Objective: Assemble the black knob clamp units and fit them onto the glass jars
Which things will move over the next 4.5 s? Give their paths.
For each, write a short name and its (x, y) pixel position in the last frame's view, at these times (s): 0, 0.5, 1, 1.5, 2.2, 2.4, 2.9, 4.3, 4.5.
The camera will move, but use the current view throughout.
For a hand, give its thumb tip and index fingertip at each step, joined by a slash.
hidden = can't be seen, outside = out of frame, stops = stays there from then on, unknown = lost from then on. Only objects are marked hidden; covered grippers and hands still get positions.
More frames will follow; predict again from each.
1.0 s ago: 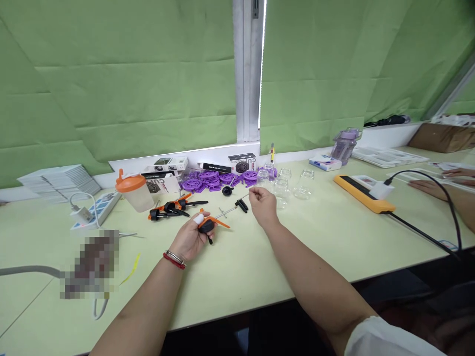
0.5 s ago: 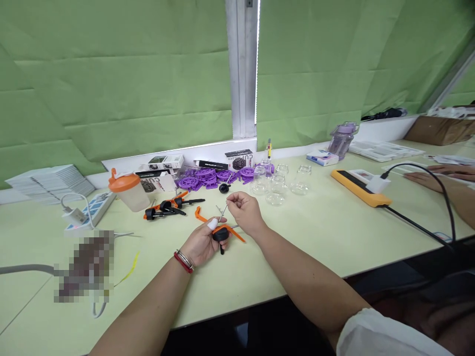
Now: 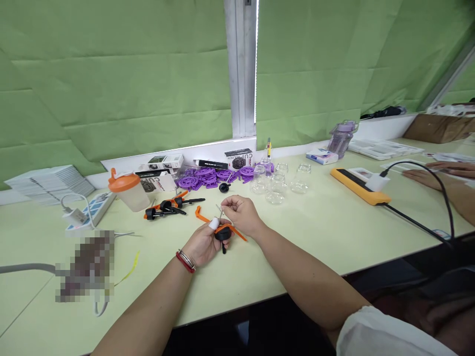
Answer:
black knob clamp unit with orange lever and metal rod: (223, 233) (224, 234) (227, 238) (222, 233) (215, 228) (210, 225) (206, 217) (203, 220) (196, 219)
black L-shaped plastic arm: (237, 203) (237, 203) (237, 203) (237, 203) (237, 203) (237, 203) (237, 203) (231, 202) (224, 211)
left hand: (220, 217)/(229, 225) (221, 218)/(229, 227) (225, 222)/(230, 228) (219, 217)/(226, 224) (215, 216)/(220, 219) (208, 216)/(213, 214) (200, 212)/(208, 208) (208, 213)/(207, 213) (200, 210)/(204, 209)
right hand: (222, 208)/(222, 207) (220, 212)/(220, 211) (219, 215)/(219, 213) (218, 221)/(214, 222) (221, 217)/(215, 221) (230, 203)/(229, 205) (216, 228)/(216, 228) (236, 207)/(239, 208) (231, 214)/(232, 214)

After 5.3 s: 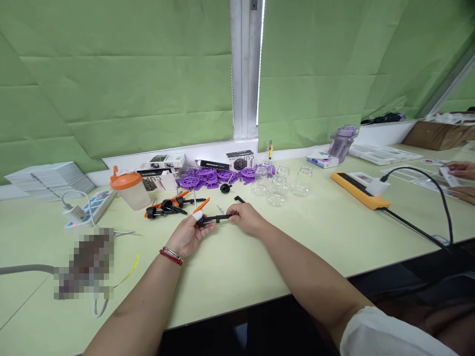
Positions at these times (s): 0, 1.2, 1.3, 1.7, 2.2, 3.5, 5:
black knob clamp unit with orange lever and metal rod: (200, 220) (195, 216) (194, 216) (195, 217) (195, 217) (196, 203) (209, 213)
black L-shaped plastic arm: (222, 218) (215, 224) (215, 224) (216, 223) (217, 225) (208, 220) (215, 227)
left hand: (203, 212)/(207, 214) (205, 212)/(201, 212) (207, 214)/(202, 211) (206, 222)/(202, 213) (208, 224)/(202, 216) (213, 226)/(196, 192) (225, 235)/(210, 199)
right hand: (230, 219)/(226, 219) (223, 228)/(220, 229) (223, 228)/(220, 229) (224, 227)/(221, 228) (224, 229)/(222, 229) (207, 230)/(207, 233) (212, 229)/(216, 233)

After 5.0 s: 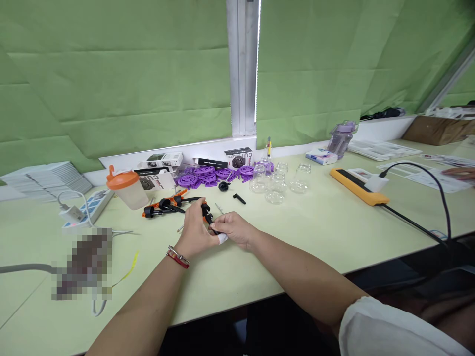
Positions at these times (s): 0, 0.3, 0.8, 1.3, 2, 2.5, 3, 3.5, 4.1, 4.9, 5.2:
black knob clamp unit with orange lever and metal rod: (206, 212) (207, 211) (207, 214) (206, 217) (208, 227) (210, 232) stops
left hand: (223, 233)/(208, 198) (225, 233)/(209, 200) (223, 232)/(207, 201) (221, 235)/(208, 206) (222, 241)/(213, 217) (224, 247)/(216, 222) (221, 248)/(217, 226) (221, 250)/(218, 228) stops
right hand: (209, 228)/(214, 232) (210, 227)/(214, 230) (210, 227)/(212, 231) (231, 205)/(228, 205) (227, 211)/(226, 217) (222, 218)/(221, 218) (218, 237)/(215, 240) (216, 238)/(214, 243) stops

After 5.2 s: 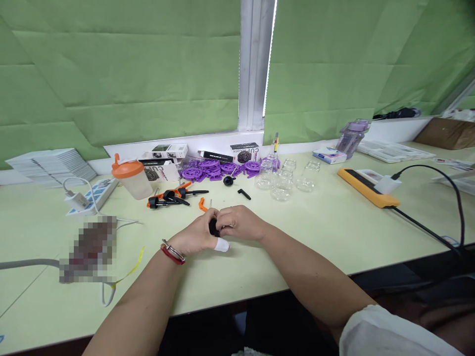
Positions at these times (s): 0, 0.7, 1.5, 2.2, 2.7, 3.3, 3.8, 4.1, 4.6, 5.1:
left hand: (228, 246)/(223, 224) (226, 244)/(222, 224) (219, 234)/(220, 221) (228, 219)/(228, 219) stops
right hand: (219, 233)/(220, 236) (219, 232)/(219, 234) (222, 227)/(220, 227) (223, 222)/(221, 219) (222, 226)/(220, 220) (221, 227)/(222, 222) (219, 231)/(222, 222) (219, 230)/(222, 223) (220, 229)/(222, 222) (222, 222)/(222, 222)

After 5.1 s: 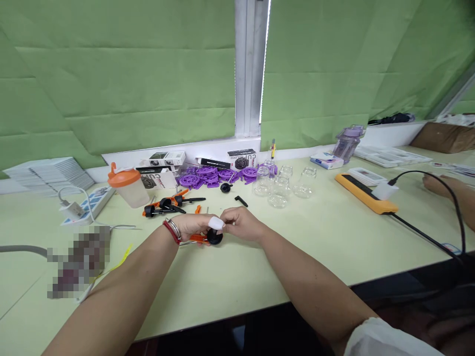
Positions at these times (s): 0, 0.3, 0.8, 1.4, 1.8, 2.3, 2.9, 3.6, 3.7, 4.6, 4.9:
black knob clamp unit with orange lever and metal rod: (215, 236) (215, 236) (213, 236) (213, 236) (213, 235) (213, 235) (213, 234) (210, 206) (213, 203) (202, 201) (198, 189)
black L-shaped plastic arm: hidden hidden hidden hidden hidden hidden hidden hidden (221, 222) (219, 208) (211, 191)
left hand: (223, 227)/(220, 228) (223, 227)/(221, 228) (223, 226)/(222, 229) (222, 225)/(223, 228) (220, 224)/(221, 229) (221, 223)/(222, 229) (219, 222)/(222, 228) (220, 213)/(215, 201) (233, 227)/(216, 194) (203, 209)/(203, 206) (203, 225)/(205, 212)
right hand: (217, 232)/(217, 232) (217, 232)/(218, 232) (217, 240)/(217, 230) (218, 236)/(219, 228) (218, 236)/(220, 228) (217, 235)/(219, 226) (216, 235)/(221, 227) (219, 212)/(220, 227) (220, 213)/(217, 229) (224, 210)/(222, 212) (217, 193)/(219, 196)

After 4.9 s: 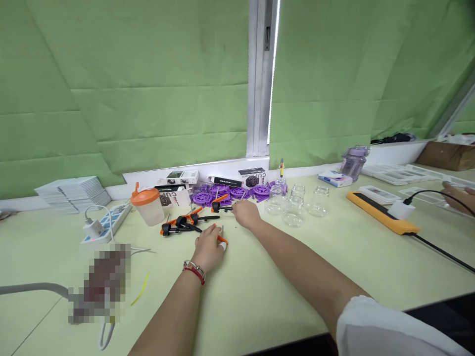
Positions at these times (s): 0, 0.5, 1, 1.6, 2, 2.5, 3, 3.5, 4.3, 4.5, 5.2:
black knob clamp unit with orange lever and metal rod: (216, 207) (207, 215) stops
black L-shaped plastic arm: (228, 209) (220, 216) (226, 217) stops
black knob with metal rod: (239, 205) (239, 205) (238, 206) (244, 206) (242, 215) (204, 229) (213, 235) (221, 240) (229, 243) (230, 243) (233, 247)
orange plastic lever: (223, 239) (223, 239) (223, 239) (223, 239) (223, 239) (229, 244) (249, 209) (242, 223) (241, 233) (241, 233) (241, 237)
left hand: (221, 243)/(222, 230) (211, 245)/(222, 240) (224, 241)/(229, 236) (237, 252)/(239, 252) (237, 244)/(236, 229) (215, 219)/(206, 219) (218, 220)/(218, 227) (232, 231)/(228, 233) (242, 250)/(239, 234) (241, 248)/(240, 236) (231, 231)/(238, 233)
right hand: (233, 211)/(235, 214) (225, 217)/(226, 219) (241, 202)/(241, 204) (253, 207)/(247, 210) (251, 218)/(246, 215) (228, 257)/(230, 243) (253, 219)/(251, 218) (253, 230)/(247, 226) (251, 238)/(244, 233) (252, 237)/(244, 233) (248, 240)/(242, 237)

